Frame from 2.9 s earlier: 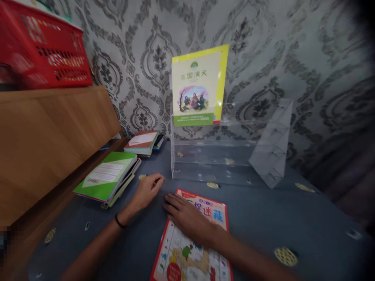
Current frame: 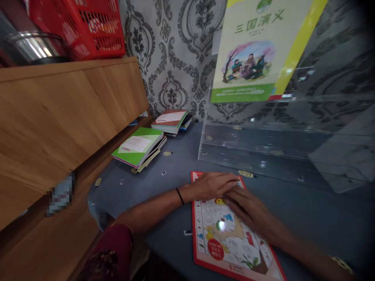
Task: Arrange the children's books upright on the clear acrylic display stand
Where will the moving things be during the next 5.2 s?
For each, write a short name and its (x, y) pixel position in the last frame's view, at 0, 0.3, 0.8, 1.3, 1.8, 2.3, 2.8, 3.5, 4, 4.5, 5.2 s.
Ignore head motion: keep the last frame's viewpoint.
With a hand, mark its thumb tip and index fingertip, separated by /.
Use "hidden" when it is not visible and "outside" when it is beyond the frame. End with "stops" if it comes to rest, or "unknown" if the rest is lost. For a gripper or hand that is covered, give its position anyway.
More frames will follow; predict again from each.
red-bordered picture puzzle book: (226, 219) (226, 219) (226, 219) (226, 219) (226, 219) (226, 219) (226, 219) (216, 209) (195, 201) (160, 184) (159, 180)
left hand: (236, 184)/(241, 182) (236, 189)/(237, 189) (240, 206)/(239, 192) outside/(251, 259) outside/(259, 265) outside outside (229, 236)/(234, 209) (193, 191)/(196, 176) (172, 145)/(174, 144) (173, 132)/(176, 121)
right hand: (224, 201)/(213, 195) (228, 197)/(218, 191) (230, 198)/(218, 190) (228, 195)/(216, 185) (238, 191)/(227, 179) (240, 190)/(229, 177) (241, 190)/(229, 177) (233, 194)/(226, 179) (213, 204)/(213, 183) (176, 196)/(179, 173) (176, 194)/(178, 173)

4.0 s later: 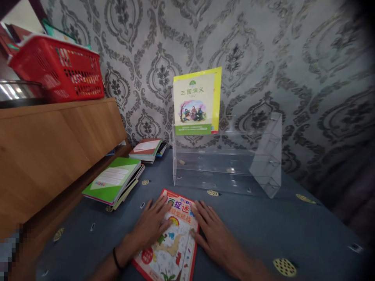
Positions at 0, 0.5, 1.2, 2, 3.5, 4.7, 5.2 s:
red-bordered picture puzzle book: (173, 233) (137, 220) (134, 220) stops
brown book with white label: (145, 147) (145, 147) (149, 145) (136, 137) (131, 148) (122, 171) (122, 171)
left hand: (170, 220)/(172, 203) (148, 173)/(150, 172) (150, 160)/(151, 149) (130, 133)/(130, 138) (119, 155)/(120, 155) (142, 148)/(134, 148) (140, 138)/(136, 144)
right hand: (190, 231)/(188, 207) (155, 230)/(156, 203) (154, 228)/(155, 202) stops

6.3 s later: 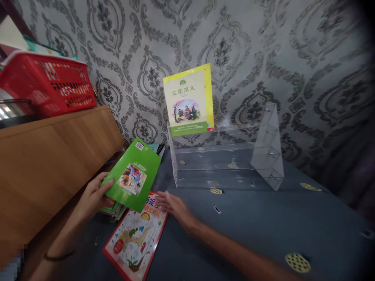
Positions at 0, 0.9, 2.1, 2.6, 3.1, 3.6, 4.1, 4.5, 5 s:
green Journey to the West book: (133, 175) (186, 244) (212, 256) (211, 255) (211, 255) (211, 255) (211, 255) (210, 252) (212, 250)
left hand: (118, 179)/(116, 177) (152, 202)/(157, 201) (182, 231)/(182, 206) (176, 210)/(181, 196) (171, 204)/(175, 191) (174, 207)/(177, 194) (175, 209)/(179, 196) (186, 218)/(191, 207) (204, 217)/(209, 204)
right hand: (165, 190)/(155, 194) (200, 231)/(191, 218) (205, 214)/(200, 198) (210, 218)/(206, 203) (183, 257)/(167, 241) (203, 238)/(193, 215) outside/(214, 245) outside/(208, 267) (211, 250)/(200, 233)

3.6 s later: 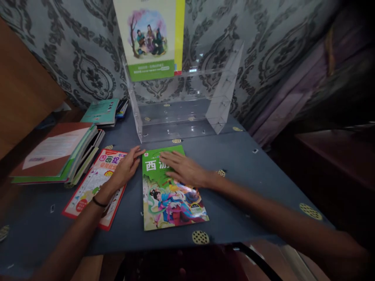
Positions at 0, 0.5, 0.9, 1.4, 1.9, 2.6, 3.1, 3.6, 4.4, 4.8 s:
green Journey to the West book: (170, 186) (170, 186) (169, 183) (171, 182) (167, 180) (172, 199) (176, 214) (173, 184) (172, 172) (173, 171)
left hand: (139, 159)/(142, 148) (141, 160)/(144, 149) (151, 165)/(155, 155) (166, 161)/(171, 150) (162, 169)/(163, 156) (154, 181)/(157, 170) (159, 205)/(162, 185) (129, 187)/(142, 168) (145, 167)/(138, 165) (144, 168)/(147, 160)
right hand: (164, 176)/(157, 161) (180, 200)/(173, 178) (171, 218)/(167, 192) (170, 182)/(162, 173) (181, 161)/(177, 151) (205, 231)/(201, 214) unknown

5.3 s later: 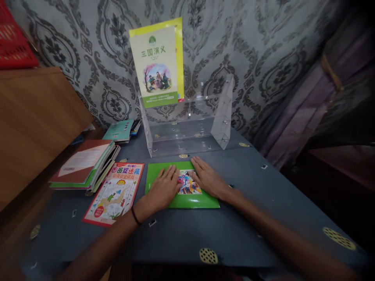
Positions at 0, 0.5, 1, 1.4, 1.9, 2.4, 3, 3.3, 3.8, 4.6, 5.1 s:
green Journey to the West book: (180, 184) (180, 184) (179, 188) (176, 171) (160, 162) (162, 168) (189, 120) (213, 59) outside (219, 21) (215, 40)
left hand: (180, 184)/(178, 171) (163, 183)/(160, 171) (186, 214)/(187, 190) (154, 172)/(158, 179) (126, 152)/(137, 152) (136, 170)/(139, 164) (167, 115)/(163, 120) (184, 55)/(174, 67) (193, 7)/(188, 15) (194, 24)/(188, 30) (195, 41)/(186, 46)
right hand: (188, 172)/(189, 160) (188, 172)/(189, 160) (193, 173)/(191, 164) (216, 155)/(198, 165) (177, 158)/(174, 153) (181, 169)/(173, 165) (214, 114)/(204, 118) (234, 58)/(232, 59) (249, 2)/outside (235, 24)/(242, 18) (230, 42)/(236, 37)

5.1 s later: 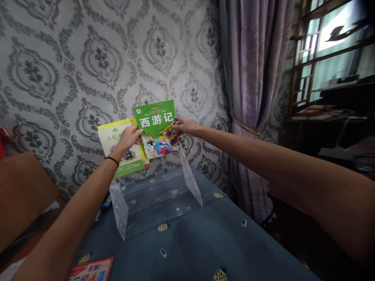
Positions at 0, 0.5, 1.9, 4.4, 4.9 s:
green Journey to the West book: (157, 130) (158, 137) stops
left hand: (144, 130)/(139, 133) (145, 138)/(140, 140) (141, 139)/(141, 139) unknown
right hand: (168, 128)/(171, 126) (167, 131)/(170, 131) (173, 128)/(173, 135) (168, 114)/(167, 124) (168, 119)/(168, 128)

